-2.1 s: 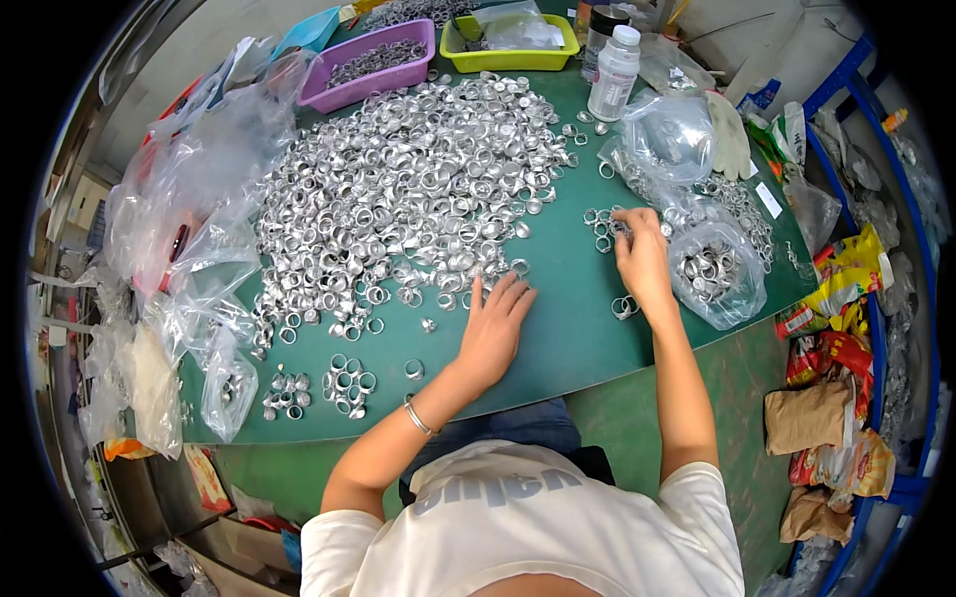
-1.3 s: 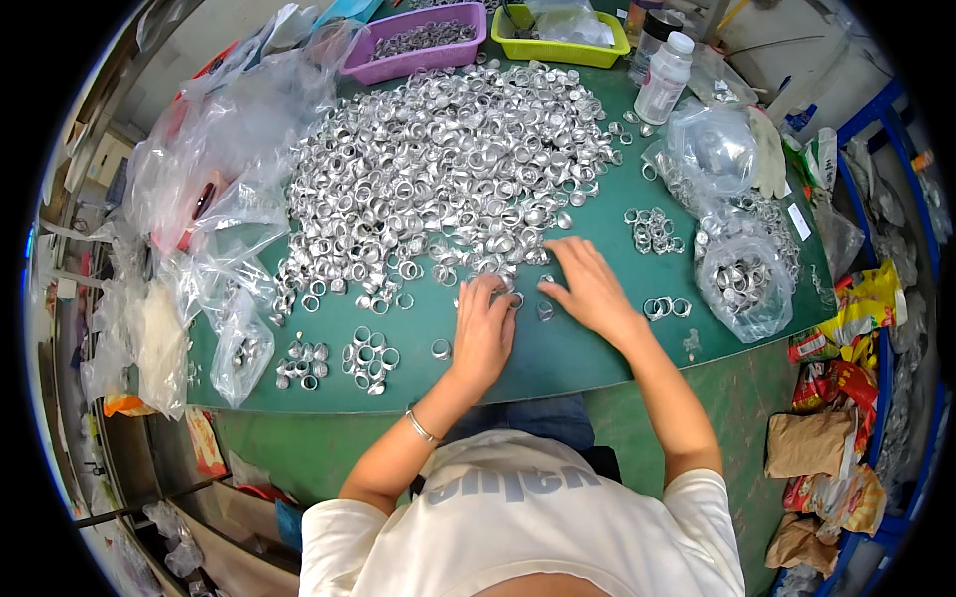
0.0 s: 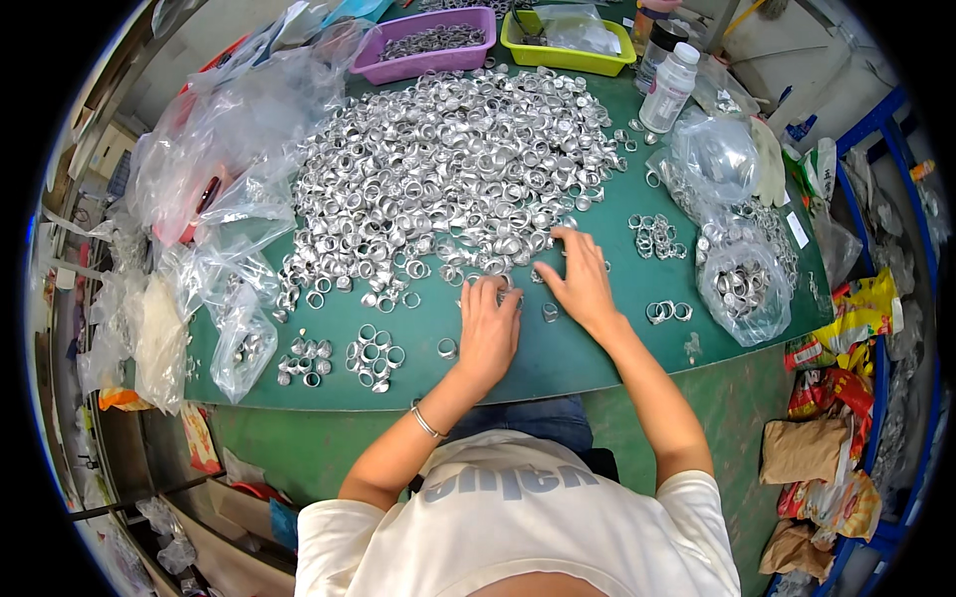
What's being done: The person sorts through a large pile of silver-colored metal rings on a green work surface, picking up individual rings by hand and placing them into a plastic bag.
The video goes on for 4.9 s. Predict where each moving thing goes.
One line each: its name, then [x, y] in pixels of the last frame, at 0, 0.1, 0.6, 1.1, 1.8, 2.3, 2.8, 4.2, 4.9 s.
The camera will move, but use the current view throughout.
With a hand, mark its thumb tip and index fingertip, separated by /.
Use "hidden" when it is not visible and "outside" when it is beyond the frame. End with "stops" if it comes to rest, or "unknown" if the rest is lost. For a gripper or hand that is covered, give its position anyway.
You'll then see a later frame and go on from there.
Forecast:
silver signet ring: [550, 312] [550, 312] [550, 312] [550, 312] [550, 312] [550, 312] [552, 311] [657, 311] hidden
silver signet ring: hidden hidden hidden hidden hidden hidden hidden [603, 266] [580, 256]
right hand: [547, 261]/[553, 233] [553, 261]/[555, 235] [572, 265]/[579, 259] [565, 254]/[574, 244] [617, 237]/[622, 219] [601, 220]/[612, 204] [589, 284]/[591, 291] [659, 343]/[669, 296] [582, 251]/[572, 248]

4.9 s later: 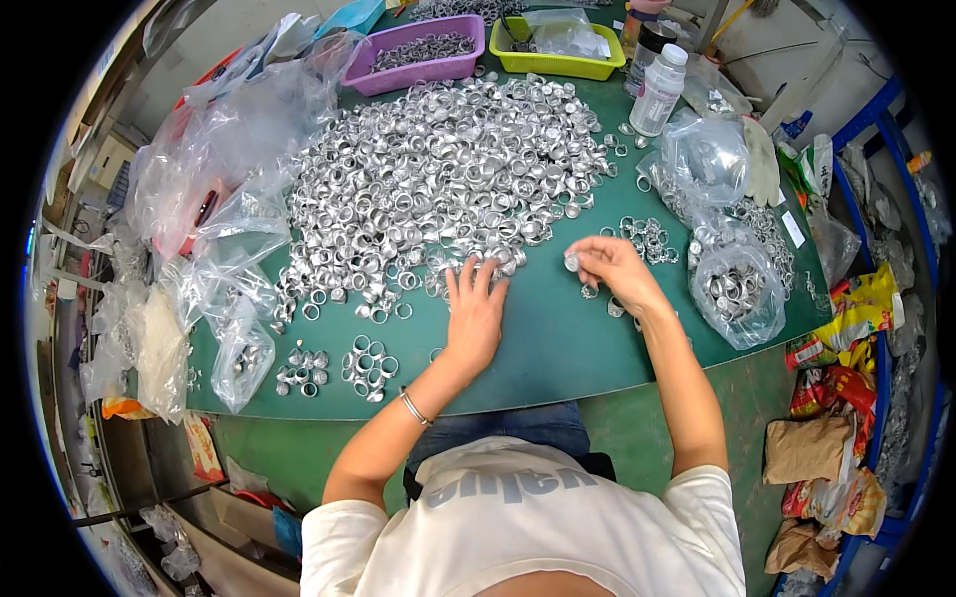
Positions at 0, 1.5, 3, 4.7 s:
silver signet ring: [572, 263] [544, 317] hidden hidden
left hand: [491, 307]/[504, 283] [539, 330]/[543, 307] [503, 289]/[509, 265] [518, 327]/[518, 324]
right hand: [573, 258]/[563, 256] [616, 276]/[617, 260] [540, 271]/[540, 234] [551, 334]/[553, 323]

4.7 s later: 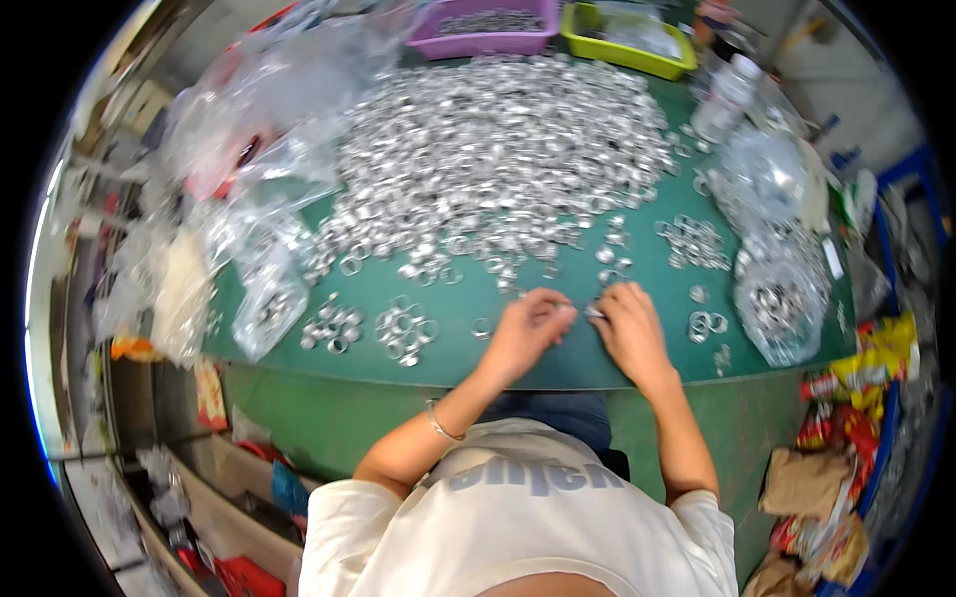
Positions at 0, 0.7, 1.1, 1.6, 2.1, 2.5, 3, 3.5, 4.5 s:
silver signet ring: [595, 312] [597, 312] [585, 323] [576, 329] [573, 325] [575, 324] hidden hidden [569, 336]
silver signet ring: hidden [613, 278] [613, 278] [602, 267] [591, 328] [595, 326] [590, 334] stops
silver signet ring: hidden hidden hidden hidden [627, 268] [627, 267] [626, 297] [628, 302] [620, 307]
silver signet ring: hidden hidden hidden hidden [610, 280] [610, 280] [610, 280] [597, 295] [584, 299]
left hand: [567, 309]/[566, 306] [358, 303]/[345, 294] [404, 305]/[394, 285] [574, 340]/[585, 313] [572, 341]/[582, 311] [575, 354]/[596, 328] [581, 329]/[586, 299] [596, 298]/[602, 279] [586, 303]/[600, 288]
right hand: [596, 322]/[600, 310] [606, 319]/[605, 302] [598, 338]/[598, 322] [603, 262]/[602, 252] [594, 319]/[585, 316] [633, 273]/[643, 260] [628, 313]/[627, 283] [632, 316]/[631, 295] [624, 322]/[621, 298]

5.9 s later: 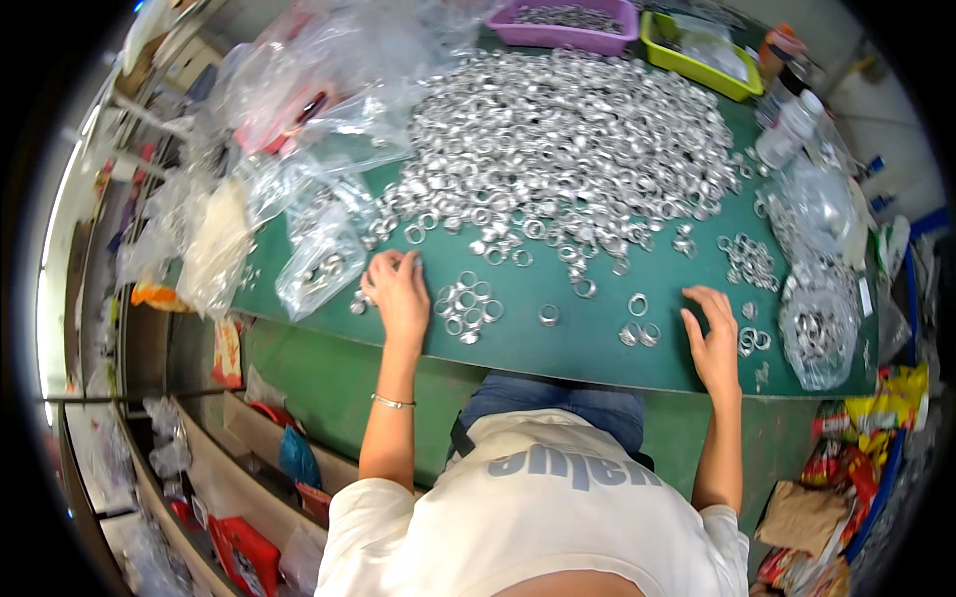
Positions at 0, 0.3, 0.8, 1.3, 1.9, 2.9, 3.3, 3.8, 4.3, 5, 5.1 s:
silver signet ring: [548, 315] [548, 315] [548, 315] [548, 315] [548, 315] [548, 315] [548, 315] [548, 315] [548, 315] [603, 308] [609, 306]
silver signet ring: [584, 287] [584, 287] [596, 294] [615, 314] [579, 296] [532, 299] [514, 300] stops
silver signet ring: [638, 304] [638, 304] [631, 305] [629, 321] [675, 319] [655, 296] [647, 286] [723, 331] [681, 338] [666, 339] [666, 339]
left hand: [416, 269]/[413, 252] [444, 270]/[442, 244] [585, 310]/[586, 297] [603, 336]/[607, 323] [567, 313]/[570, 302] [525, 328]/[530, 308] [519, 318]/[515, 298] [588, 333]/[596, 298] [621, 354]/[636, 321] [589, 320]/[593, 288] [596, 322]/[595, 290]
right hand: [685, 313]/[687, 295] [655, 309]/[660, 294] [642, 306]/[635, 293] [635, 322]/[636, 306] [680, 325]/[675, 308] [573, 309]/[570, 289] [642, 300]/[653, 291] [727, 343]/[729, 336] [677, 348]/[681, 325] [677, 294]/[672, 269] [657, 276]/[654, 247]

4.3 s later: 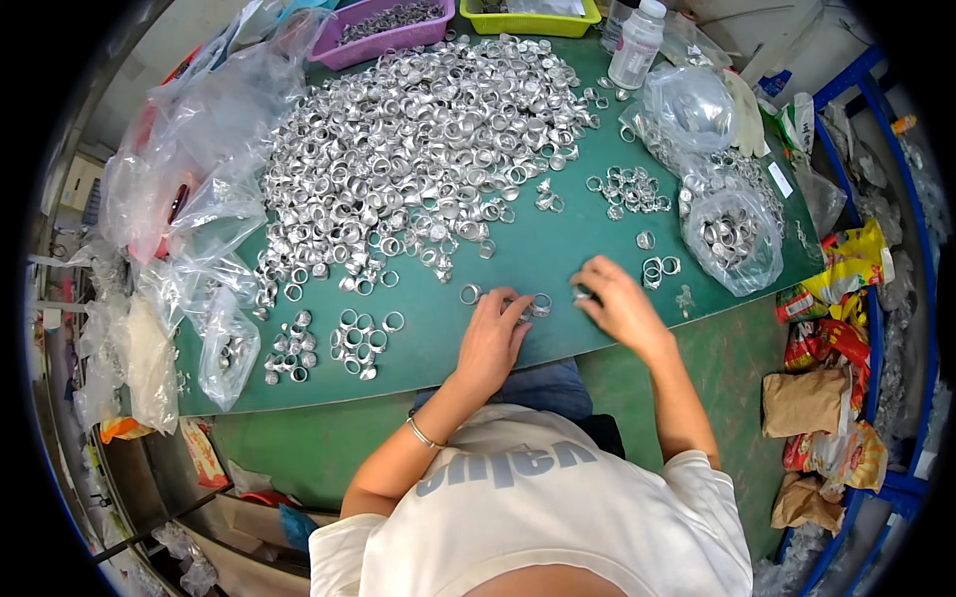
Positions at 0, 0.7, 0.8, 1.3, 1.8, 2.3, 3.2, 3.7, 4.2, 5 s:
silver signet ring: [471, 294] [476, 299] [481, 295] [443, 302] [515, 291] [474, 288] [509, 289] [511, 294] [502, 311] [453, 298]
silver signet ring: [581, 294] [561, 302] [561, 302] [560, 304] [543, 270] hidden hidden hidden hidden hidden
left hand: [526, 331]/[527, 295] [480, 311]/[470, 280] [485, 312]/[474, 280] [444, 317]/[443, 289] [508, 310]/[503, 276] [446, 339]/[434, 311] [491, 317]/[488, 288] [503, 292]/[511, 298] [484, 296]/[488, 312] [460, 314]/[452, 301]
right hand: [582, 304]/[577, 281] [558, 253]/[543, 231] [530, 243]/[516, 217] [570, 322]/[568, 304] [553, 281]/[557, 269] [481, 304]/[481, 290] [552, 325]/[552, 294] [532, 324]/[532, 284] [510, 322]/[503, 303] [456, 276]/[438, 261]

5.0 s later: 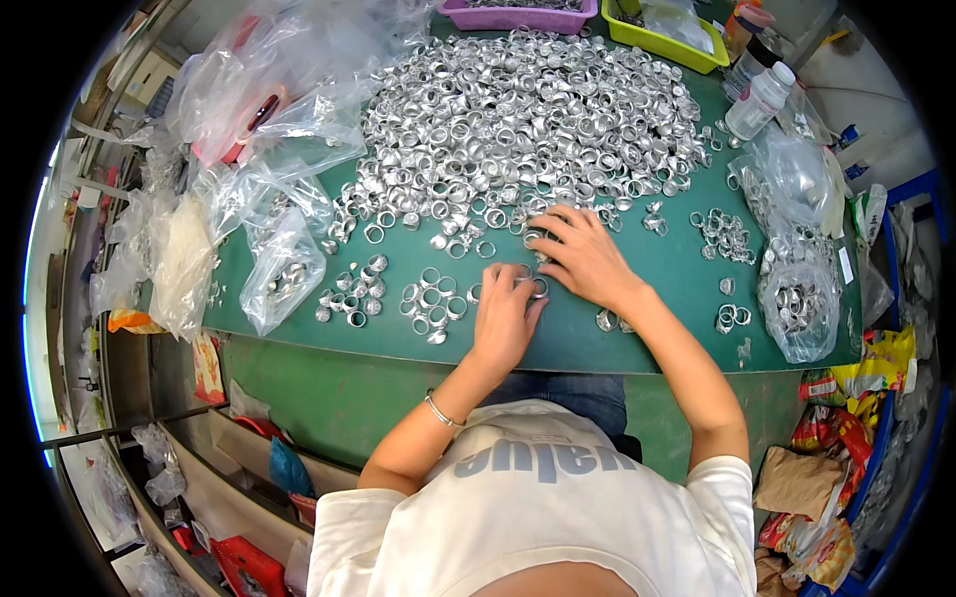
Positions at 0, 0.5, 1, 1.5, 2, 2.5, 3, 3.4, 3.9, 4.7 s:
left hand: [539, 304]/[536, 289] [545, 284]/[541, 260] [556, 259]/[557, 244] [583, 280]/[587, 258] [659, 259]/[659, 237] [592, 272]/[595, 249] [569, 264]/[573, 246] [604, 229]/[606, 208] [599, 204]/[612, 185] [630, 223]/[644, 211]
right hand: [547, 266]/[535, 247] [607, 264]/[601, 246] [589, 262]/[584, 244] [641, 272]/[640, 263] [728, 233]/[729, 224] [691, 250]/[695, 238] [647, 266]/[655, 251] [664, 237]/[679, 207] [678, 223]/[669, 204] [676, 236]/[680, 220]

